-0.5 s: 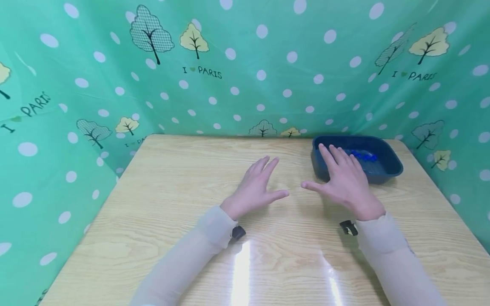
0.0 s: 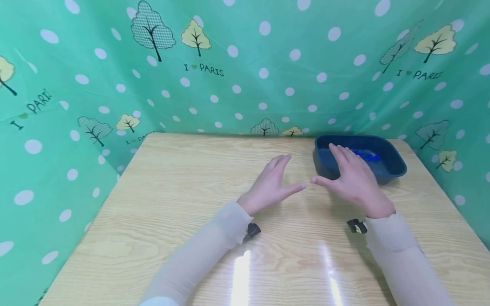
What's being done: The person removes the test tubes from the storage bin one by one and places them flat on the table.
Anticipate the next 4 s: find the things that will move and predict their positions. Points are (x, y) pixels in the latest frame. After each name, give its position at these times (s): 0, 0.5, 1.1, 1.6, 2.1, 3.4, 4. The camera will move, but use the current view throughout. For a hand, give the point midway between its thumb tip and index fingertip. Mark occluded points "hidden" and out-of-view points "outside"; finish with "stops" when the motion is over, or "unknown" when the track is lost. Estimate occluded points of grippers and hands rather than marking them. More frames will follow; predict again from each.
left hand: (295, 169) (300, 166) (308, 167) (314, 168) (316, 165) (316, 162) (322, 161)
right hand: (321, 161) (337, 155) (354, 154) (367, 153) (376, 154) (395, 156) (394, 160)

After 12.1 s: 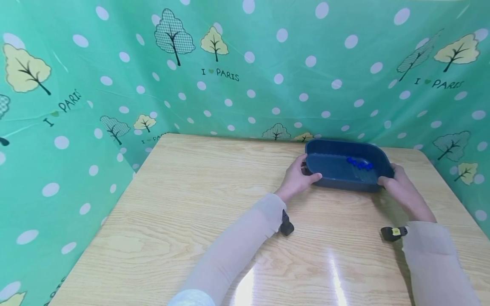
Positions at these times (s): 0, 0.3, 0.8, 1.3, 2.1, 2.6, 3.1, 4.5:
dark blue plastic storage bin: (348, 165) (348, 165) (345, 165) (344, 165) (341, 166) (339, 165) (338, 165) (332, 166)
left hand: (313, 164) (312, 164) (310, 164) (308, 163) (305, 163) (303, 164) unknown

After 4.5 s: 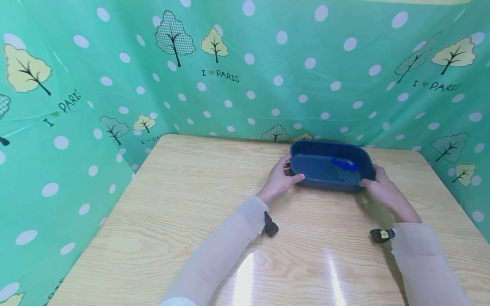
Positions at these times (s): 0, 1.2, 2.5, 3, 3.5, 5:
dark blue plastic storage bin: (332, 167) (327, 166) (323, 167) (321, 167) (319, 166) (312, 167)
left hand: (295, 165) (290, 165) (286, 165) (284, 165) (282, 166) (275, 167)
right hand: (369, 172) (363, 171) (359, 171) (356, 172) (353, 172) unknown

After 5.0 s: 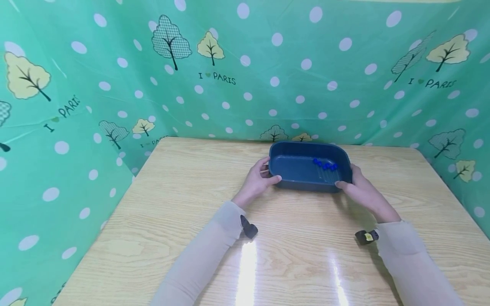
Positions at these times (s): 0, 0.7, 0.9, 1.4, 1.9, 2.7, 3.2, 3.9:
dark blue plastic storage bin: (310, 167) (307, 166) (305, 166) (303, 167) (299, 167) (295, 167) (293, 167) (290, 167)
left hand: (273, 167) (269, 168) (268, 168) (265, 168) (262, 168) (258, 168) (255, 169) (251, 170)

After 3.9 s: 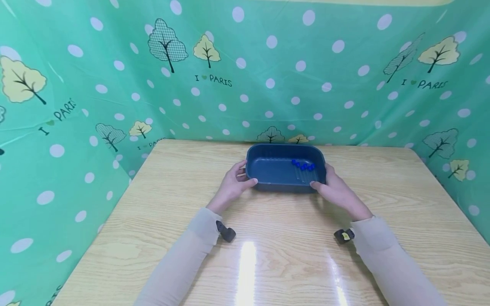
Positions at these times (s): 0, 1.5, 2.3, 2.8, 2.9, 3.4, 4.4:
dark blue plastic storage bin: (286, 167) (281, 168) (280, 168) (278, 168) stops
left hand: (248, 171) (244, 171) (242, 171) (241, 172) stops

